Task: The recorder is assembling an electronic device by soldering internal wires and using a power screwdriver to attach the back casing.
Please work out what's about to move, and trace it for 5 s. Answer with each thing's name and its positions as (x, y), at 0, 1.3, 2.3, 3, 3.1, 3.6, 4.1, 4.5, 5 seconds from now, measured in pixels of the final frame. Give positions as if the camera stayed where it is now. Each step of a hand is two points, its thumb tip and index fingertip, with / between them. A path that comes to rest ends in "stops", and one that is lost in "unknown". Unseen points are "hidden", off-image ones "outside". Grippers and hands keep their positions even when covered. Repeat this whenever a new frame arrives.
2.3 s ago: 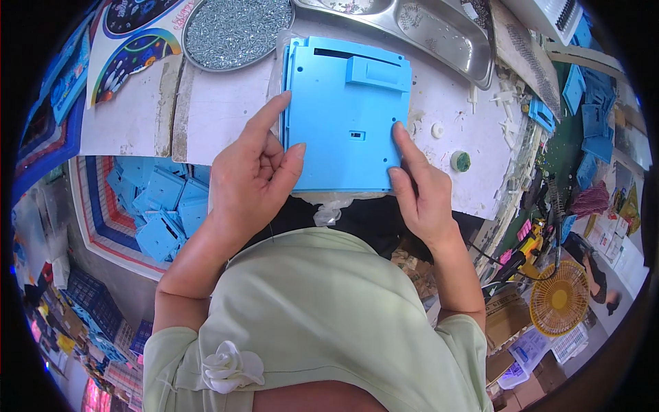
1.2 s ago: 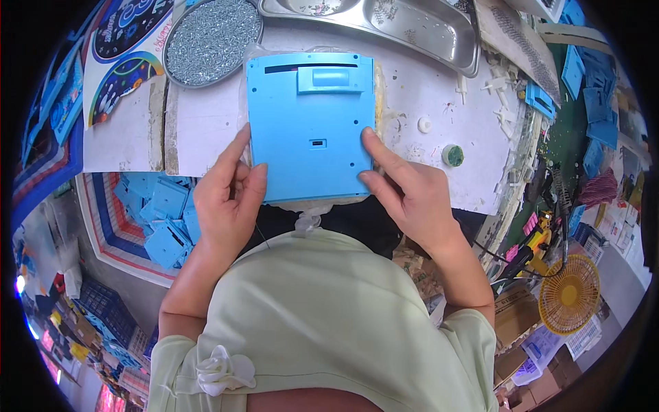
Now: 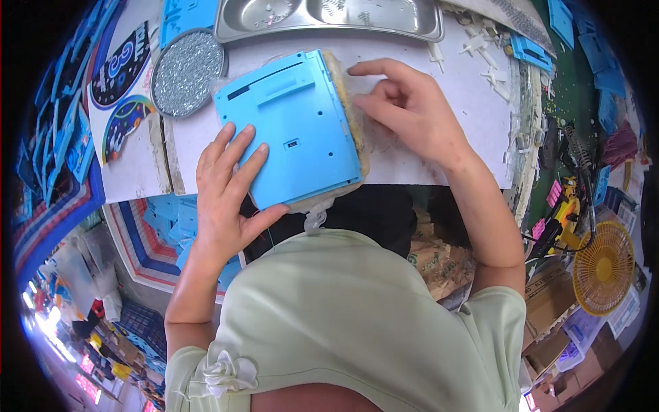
left hand: (282, 202)/(265, 146) (188, 76)/(181, 79) (244, 112)/(232, 109) (225, 109)/(217, 106) (197, 95)/(191, 94) (188, 88)/(182, 86) (182, 80)/(178, 78) (179, 83)/(174, 94) (204, 140)/(194, 142)
right hand: (360, 105)/(352, 78) (200, 43)/(204, 35) (220, 53)/(220, 43) (214, 39)/(221, 32) (215, 38)/(222, 29) (218, 29)/(224, 17) (340, 115)/(340, 106) (357, 156)/(362, 142) (352, 157)/(353, 121)

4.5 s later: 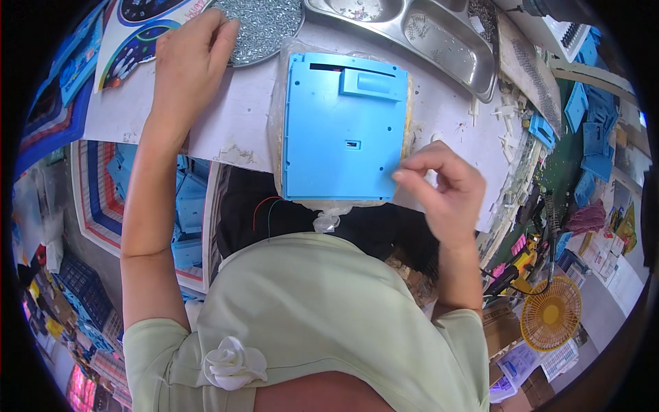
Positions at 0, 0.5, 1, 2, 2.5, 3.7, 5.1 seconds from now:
gray power screwdriver: (551, 6) (551, 8) (552, 13) (562, 157) (536, 274) (525, 176) (532, 39)
left hand: (232, 28)/(218, 38) (251, 103)/(239, 100) (346, 167)/(349, 161) (251, 27)/(242, 20) (317, 119)/(339, 105) (352, 147)/(363, 132) (248, 25)/(240, 24)
right hand: (395, 174)/(406, 165) (388, 173)/(403, 143) unknown

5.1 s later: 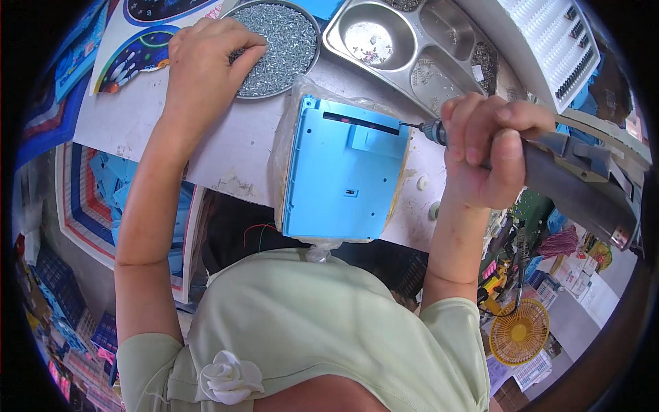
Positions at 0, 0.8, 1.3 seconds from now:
gray power screwdriver: (535, 168) (547, 175) (563, 207)
left hand: (261, 50)/(253, 47) (267, 49)/(257, 46) (377, 137)/(387, 123)
right hand: (503, 140)/(503, 112) (533, 166)/(530, 115) (582, 236)/(590, 189)

